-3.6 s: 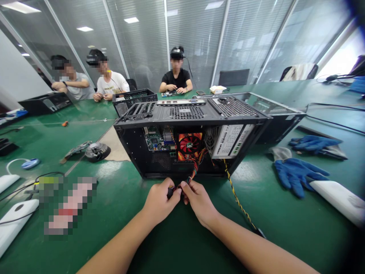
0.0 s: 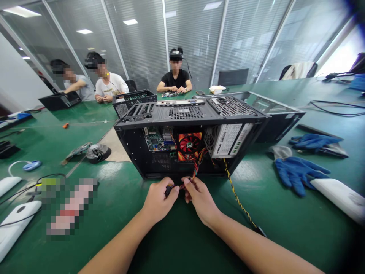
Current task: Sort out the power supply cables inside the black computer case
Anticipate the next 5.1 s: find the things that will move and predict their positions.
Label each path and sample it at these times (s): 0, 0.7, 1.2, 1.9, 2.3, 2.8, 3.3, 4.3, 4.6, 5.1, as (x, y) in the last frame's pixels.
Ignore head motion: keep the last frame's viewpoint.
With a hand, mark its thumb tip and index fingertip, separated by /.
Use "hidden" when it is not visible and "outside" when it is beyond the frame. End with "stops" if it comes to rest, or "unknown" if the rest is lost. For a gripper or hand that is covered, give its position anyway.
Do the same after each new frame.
left hand: (177, 188)/(174, 192) (179, 189)/(184, 195) (182, 188)/(187, 194) (187, 189)/(184, 199) (188, 190)/(182, 199) (186, 191)/(179, 201) (188, 190)/(180, 201) (182, 187)/(185, 191) (184, 188)/(186, 194) (185, 191)/(179, 202)

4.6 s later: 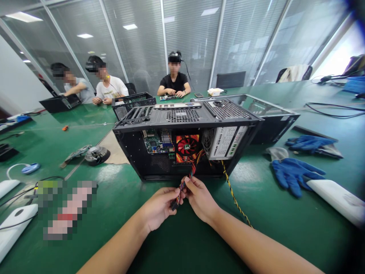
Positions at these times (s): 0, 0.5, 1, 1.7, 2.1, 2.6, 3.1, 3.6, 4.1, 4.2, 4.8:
left hand: (182, 190)/(184, 195) (183, 193)/(177, 203) (182, 190)/(181, 201) (181, 195)/(178, 201) (181, 192)/(182, 201) (181, 199)/(177, 197) (184, 197)/(182, 204) (178, 194)/(176, 201) (180, 189)/(182, 199) (179, 188)/(181, 199) (179, 191)/(178, 199)

